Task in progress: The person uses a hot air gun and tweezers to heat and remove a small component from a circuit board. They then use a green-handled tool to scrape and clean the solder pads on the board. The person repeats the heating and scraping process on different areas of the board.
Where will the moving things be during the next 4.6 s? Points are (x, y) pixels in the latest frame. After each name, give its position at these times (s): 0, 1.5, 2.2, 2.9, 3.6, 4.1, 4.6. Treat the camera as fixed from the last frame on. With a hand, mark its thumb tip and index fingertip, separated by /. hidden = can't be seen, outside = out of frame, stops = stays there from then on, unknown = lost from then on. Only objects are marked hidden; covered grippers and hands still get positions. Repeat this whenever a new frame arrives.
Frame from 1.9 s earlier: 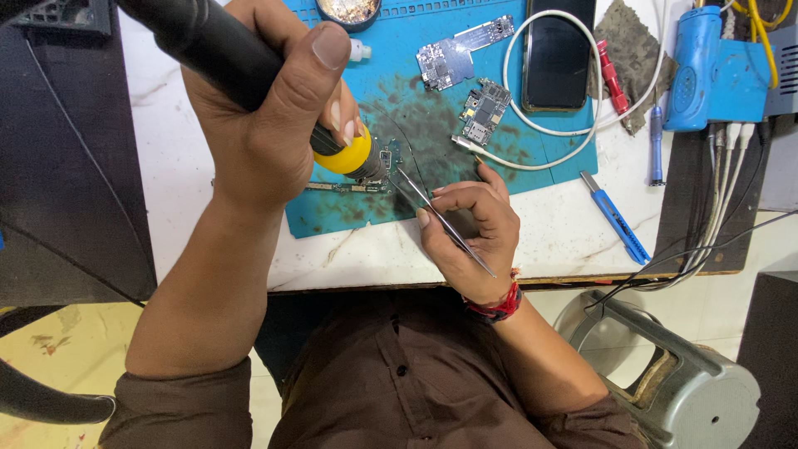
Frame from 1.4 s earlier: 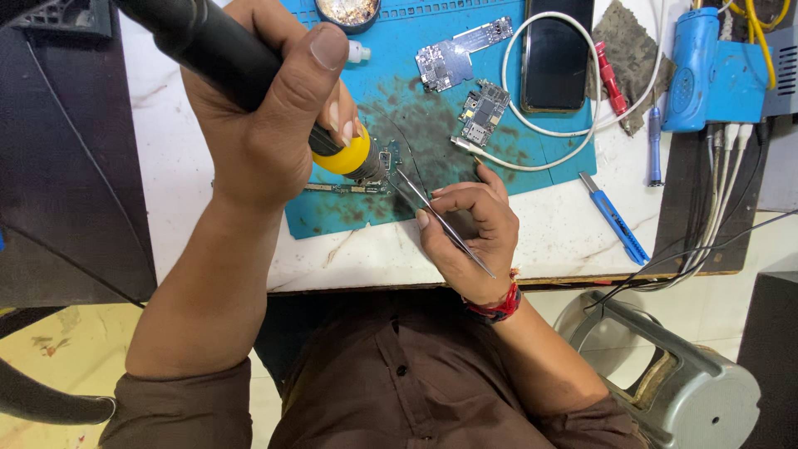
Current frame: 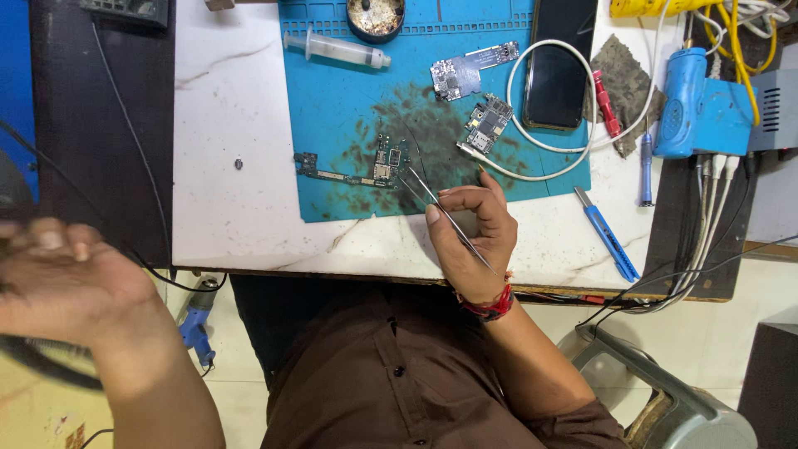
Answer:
metal tweezers: (446, 217) (467, 214) (451, 223) stops
green L-shaped circuit board: (383, 166) (399, 161) (391, 170) stops
left hand: outside/(25, 248) (374, 157)/(383, 133) (356, 175)/(373, 173) stops
right hand: (433, 210)/(442, 208) (455, 206)/(463, 193) (428, 208)/(439, 203) stops

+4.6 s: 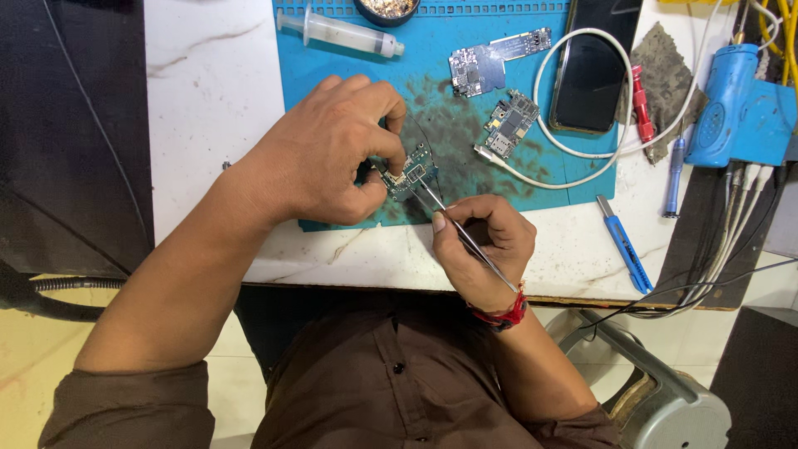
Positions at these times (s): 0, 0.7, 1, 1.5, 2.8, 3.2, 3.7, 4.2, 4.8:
green L-shaped circuit board: (401, 173) (402, 173) (402, 175) (400, 175) (385, 163) (382, 163) (400, 182) stops
left hand: (367, 182)/(381, 180) (366, 181)/(380, 179) (365, 182)/(380, 180) (366, 181)/(382, 180) (378, 187)/(371, 168) (388, 191)/(369, 125) (396, 208)/(399, 146) (397, 216)/(394, 196) (394, 212)/(391, 196)

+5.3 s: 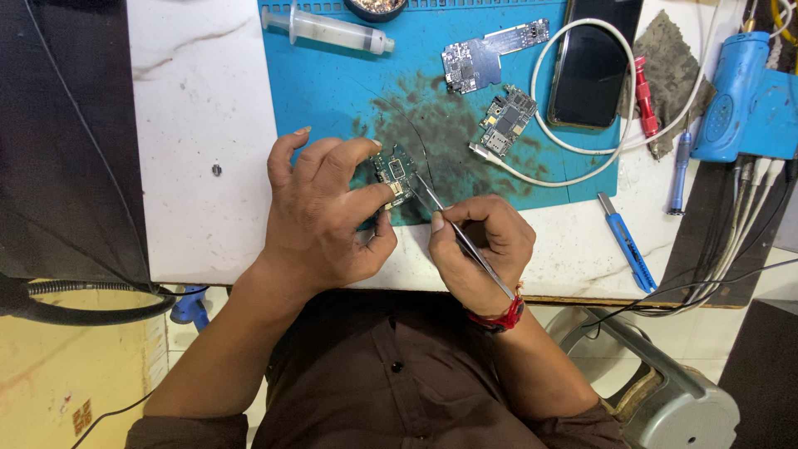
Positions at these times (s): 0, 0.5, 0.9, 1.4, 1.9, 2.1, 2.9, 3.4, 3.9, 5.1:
metal tweezers: (463, 237) (464, 240) (463, 240) (460, 241) (460, 241) (454, 243) (433, 253) (434, 250) (449, 244) (257, 160)
green L-shaped circuit board: (393, 181) (393, 181) (393, 180) (392, 179) (392, 178) (391, 176) (389, 170) (388, 168) (380, 156) (381, 159)
left hand: (385, 214)/(383, 202) (383, 216)/(382, 201) (383, 215)/(383, 201) (384, 215)/(382, 200) (383, 214)/(381, 198) (383, 212)/(381, 196) (383, 212)/(379, 192) (383, 209)/(381, 191) (400, 223)/(403, 221) (310, 189)/(298, 169)
right hand: (440, 216)/(451, 216) (440, 219)/(452, 219) (440, 220)/(452, 221) (438, 220)/(451, 221) (435, 219)/(448, 221) (431, 220)/(446, 222) (413, 228)/(425, 233) (416, 223)/(429, 225) (427, 232)/(440, 231) outside

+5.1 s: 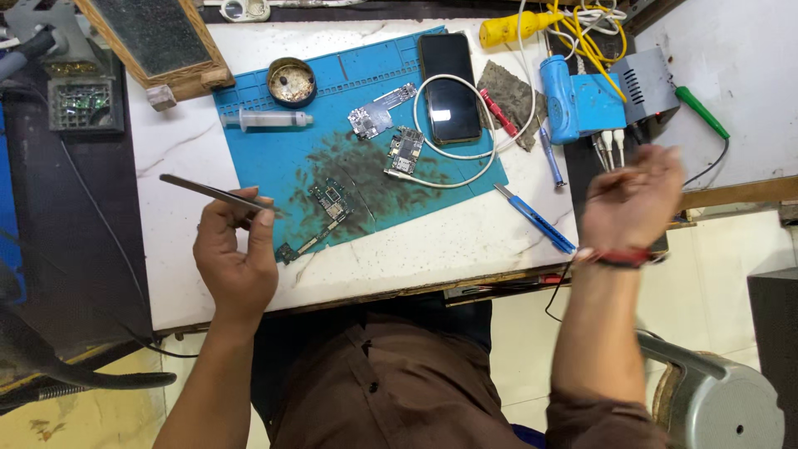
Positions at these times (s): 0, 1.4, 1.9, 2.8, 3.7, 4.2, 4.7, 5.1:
metal tweezers: (224, 196) (246, 197) (200, 204) (282, 211) (288, 214) stops
green L-shaped circuit board: (328, 207) (328, 207) (328, 207) (342, 189) stops
green-handled soldering iron: (696, 107) hidden (349, 158) (424, 230) (416, 237) stops
left hand: (266, 212)/(256, 199) (288, 194)/(274, 181) (249, 191)/(225, 179) (318, 208)/(308, 197) (320, 210)/(312, 203) stops
right hand: (682, 152)/(650, 152) (732, 118)/(739, 115) (352, 207)/(339, 169) (410, 220)/(408, 206) (395, 228)/(401, 224) stops

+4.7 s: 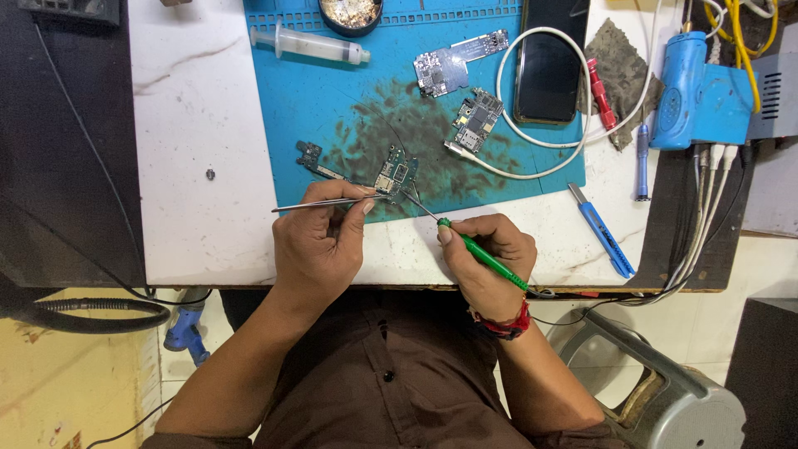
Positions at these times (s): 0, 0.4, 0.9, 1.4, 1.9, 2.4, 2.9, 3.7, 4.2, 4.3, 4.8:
metal tweezers: (330, 203) (329, 203) (330, 204) (330, 204) (331, 202) (331, 203) (328, 203) (329, 202) (307, 207) (312, 194) (334, 219)
green-handled soldering iron: (469, 242) (468, 241) (468, 241) (467, 241) (467, 244) (467, 245) (470, 244) (469, 243) (473, 238) (474, 239) (445, 184)
left hand: (368, 200)/(360, 194) (368, 201)/(361, 192) (367, 201)/(359, 193) (368, 201)/(361, 193) (368, 201)/(359, 191) (368, 202)/(359, 193) (366, 201)/(356, 194) (367, 202)/(358, 192) (354, 192)/(342, 186) (348, 184)/(339, 176) (365, 194)/(352, 187)
right hand: (447, 231)/(455, 227) (449, 231)/(455, 226) (448, 230)/(455, 225) (447, 230)/(454, 225) (447, 232)/(453, 227) (445, 232)/(454, 231) (447, 231)/(456, 228) (447, 230)/(454, 228) (453, 228)/(460, 221) (456, 229)/(458, 215) (405, 190)/(426, 154)

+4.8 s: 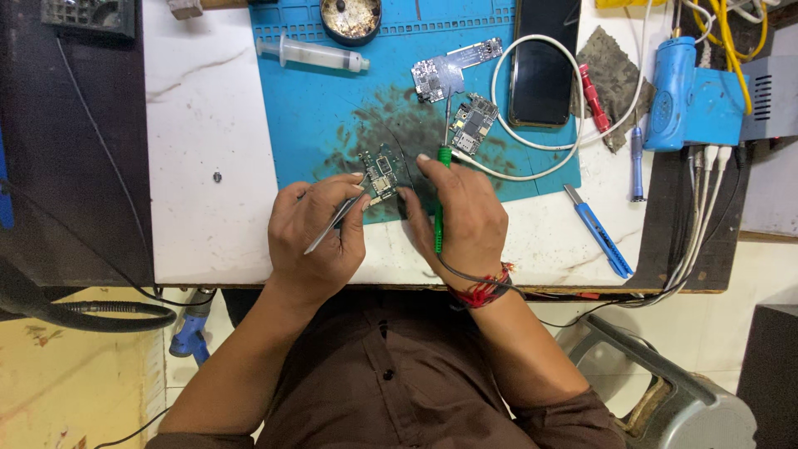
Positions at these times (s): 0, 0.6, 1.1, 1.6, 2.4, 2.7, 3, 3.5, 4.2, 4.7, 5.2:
green-handled soldering iron: (441, 187) (454, 245) (455, 244) (455, 246) (452, 248) stops
right hand: (403, 194)/(422, 158) (438, 235)/(446, 227) (438, 233)/(447, 228) (436, 234)/(446, 228) (434, 235)/(443, 231) stops

